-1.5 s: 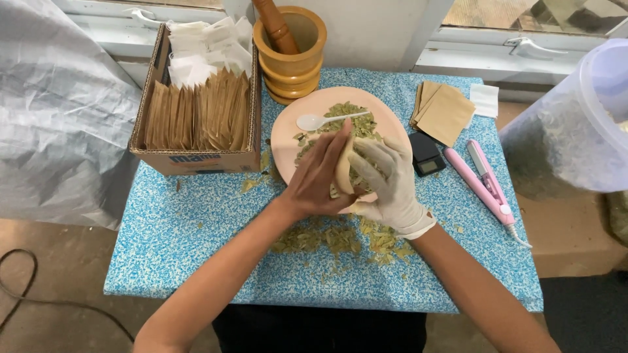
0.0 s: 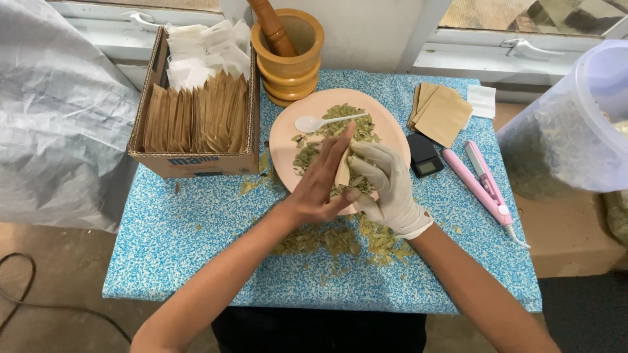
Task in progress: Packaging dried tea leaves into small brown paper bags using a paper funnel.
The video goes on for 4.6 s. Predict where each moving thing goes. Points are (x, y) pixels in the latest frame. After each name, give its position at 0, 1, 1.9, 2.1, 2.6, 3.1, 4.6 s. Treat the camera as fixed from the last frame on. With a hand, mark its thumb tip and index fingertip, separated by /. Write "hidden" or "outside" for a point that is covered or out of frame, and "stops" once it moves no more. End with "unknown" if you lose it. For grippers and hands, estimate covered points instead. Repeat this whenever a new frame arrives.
brown paper pouch: (342, 169) (351, 181) (351, 184) (350, 185) (350, 185) (352, 187) (345, 180)
left hand: (356, 194)/(352, 124) (367, 209)/(371, 135) (367, 214)/(369, 142) (365, 214)/(369, 143) (367, 214)/(370, 149) (367, 211)/(375, 154) (363, 205)/(363, 141)
right hand: (352, 200)/(349, 156) (367, 163)/(377, 155) (362, 168)/(364, 155) (362, 168)/(364, 155) (363, 165)/(370, 156) (360, 178)/(370, 165) (347, 187)/(360, 161)

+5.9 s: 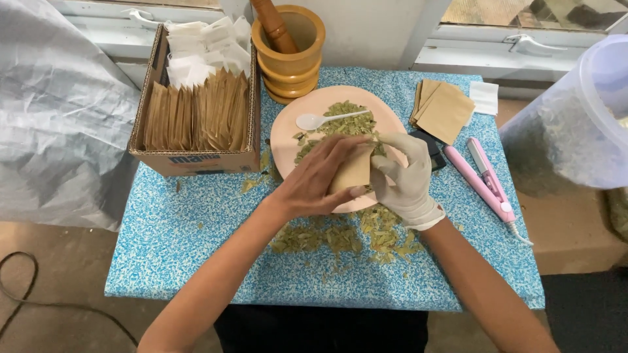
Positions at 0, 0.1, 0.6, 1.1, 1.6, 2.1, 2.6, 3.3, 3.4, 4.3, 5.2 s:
brown paper pouch: (351, 173) (351, 174) (353, 174) (351, 167) (355, 169) (354, 176) (349, 171) (347, 159) (351, 161) (373, 163) (343, 173)
white filled tea bag: hidden hidden hidden hidden hidden hidden hidden hidden hidden (181, 52) (219, 41)
left hand: (365, 192)/(371, 134) (368, 193)/(375, 139) (367, 209)/(370, 139) (331, 182)/(358, 123) (338, 188)/(363, 136) (342, 194)/(361, 147) (356, 192)/(358, 150) (347, 172)/(354, 131) (352, 172)/(361, 136) (339, 174)/(332, 170) (344, 180)/(349, 143)
right hand: (374, 157)/(370, 160) (371, 154)/(368, 161) (362, 165)/(369, 171) (358, 183)/(382, 147) (369, 186)/(359, 143) (359, 189)/(361, 130) (365, 161)/(358, 156) (401, 130)/(406, 128) (387, 123)/(393, 116) (212, 62)/(189, 61) (240, 19)/(230, 1)

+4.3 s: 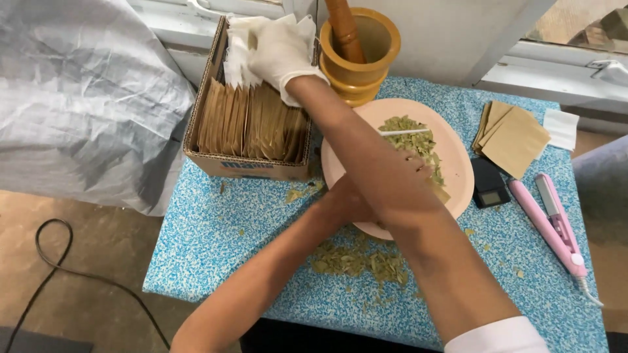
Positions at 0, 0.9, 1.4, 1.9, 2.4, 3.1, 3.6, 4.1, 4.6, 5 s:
brown paper pouch: (439, 193) (400, 197) (405, 177) (411, 180) (409, 180) (406, 168) (408, 174) (407, 187) stops
white filled tea bag: (245, 47) (292, 42) (469, 156) (453, 172) (452, 173) (469, 172) (463, 175) (453, 179) (450, 176) (458, 177)
left hand: (397, 199)/(390, 192) (399, 204)/(412, 166) (406, 204)/(416, 149) (413, 209)/(425, 155) (410, 203)/(426, 157) (413, 198)/(415, 140) (415, 204)/(419, 145) (415, 221)/(422, 157) (417, 217)/(431, 160) (415, 212)/(431, 169)
right hand: (275, 61)/(252, 58) (321, 21)/outside (474, 168)/(495, 147) (448, 181)/(456, 168) (437, 178)/(436, 167) (475, 174)/(517, 147) (472, 179)/(457, 162) (443, 182)/(437, 167) (440, 180)/(436, 167) (449, 179)/(444, 173)

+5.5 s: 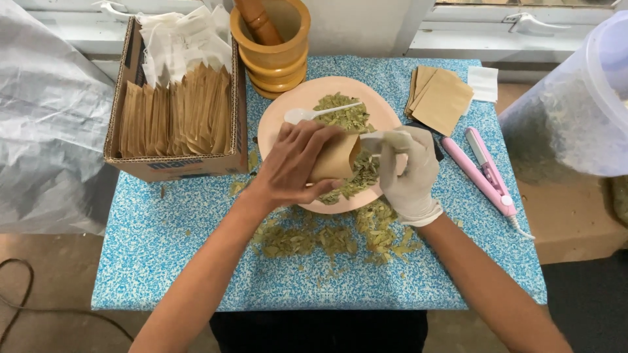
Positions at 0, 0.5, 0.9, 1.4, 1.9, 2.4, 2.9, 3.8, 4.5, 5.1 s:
white filled tea bag: (378, 143) (379, 142) (376, 142) (379, 142) (379, 141) (376, 143) (373, 148) (368, 154) stops
left hand: (342, 185)/(342, 130) (339, 175)/(332, 121) (338, 174)/(334, 119) (337, 174)/(332, 126) (340, 175)/(338, 130) (339, 177)/(335, 132) (340, 177)/(337, 134) (341, 180)/(341, 134) stops
right hand: (394, 138)/(386, 130) (385, 137)/(398, 116) (384, 132)/(392, 112) (383, 135)/(394, 110) (375, 136)/(387, 109) (361, 148)/(377, 115) (353, 159)/(361, 130) (350, 160)/(348, 125) (350, 156)/(343, 130) (360, 147)/(359, 131)

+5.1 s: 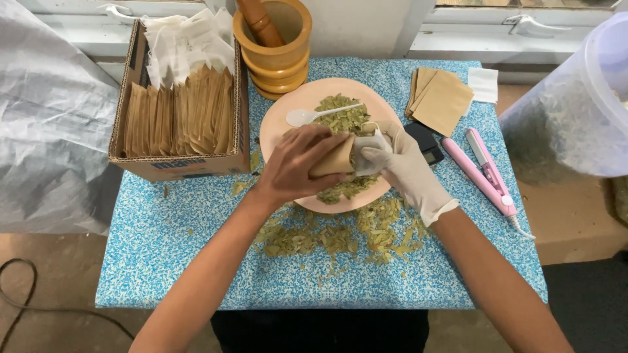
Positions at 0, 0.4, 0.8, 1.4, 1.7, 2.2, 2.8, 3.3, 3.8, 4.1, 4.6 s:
brown paper pouch: (333, 159) (335, 159) (338, 162) (338, 158) (341, 162) (346, 162) (344, 157) (344, 156) (344, 155) (342, 156) (348, 161)
left hand: (346, 176)/(347, 138) (347, 183)/(348, 137) (348, 188)/(351, 142) (350, 180)/(348, 137) (349, 183)/(351, 144) (349, 176)/(354, 138) (341, 165)/(342, 141) (341, 161)/(343, 137) (339, 153)/(341, 136) (327, 145)/(340, 133) (333, 144)/(348, 134)
right hand: (363, 147)/(362, 131) (360, 150)/(355, 139) (359, 147)/(353, 136) (365, 140)/(361, 134) (342, 155)/(342, 139) (374, 140)/(367, 136) (365, 128)/(375, 158) (355, 139)/(367, 169) (357, 136)/(356, 161) (353, 156)/(356, 164) (359, 159)/(355, 174)

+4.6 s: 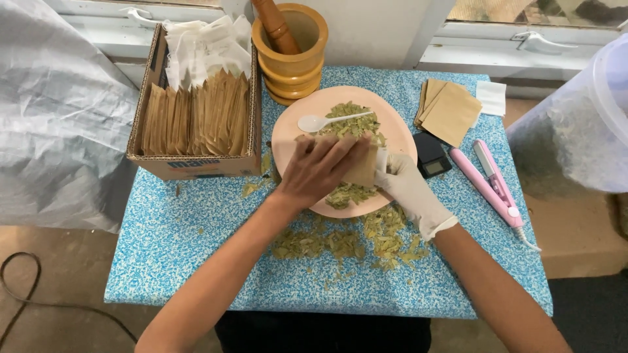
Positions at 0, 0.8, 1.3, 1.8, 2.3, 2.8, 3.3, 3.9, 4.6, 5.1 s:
brown paper pouch: (357, 166) (360, 169) (356, 167) (354, 166) (351, 165) (343, 163) (343, 168) (348, 173) (356, 160) (364, 143)
white filled tea bag: (381, 162) (382, 161) (378, 161) (377, 164) (373, 164) (367, 160) (366, 163) (373, 180) hidden hidden
left hand: (343, 149)/(359, 140) (349, 157)/(369, 142) (346, 157)/(364, 139) (345, 157)/(363, 138) (347, 163)/(359, 135) (359, 175)/(356, 130) (353, 185)/(357, 136) (349, 195)/(367, 140) (341, 151)/(349, 144) (339, 144)/(342, 133)
right hand: (367, 165)/(362, 180) (361, 173)/(369, 186) (362, 168)/(362, 179) (386, 144)/(370, 148) (381, 149)/(382, 144) (384, 162)/(362, 163) (388, 174)/(356, 168) (372, 172)/(368, 178) (357, 170)/(352, 148) (383, 149)/(377, 138)

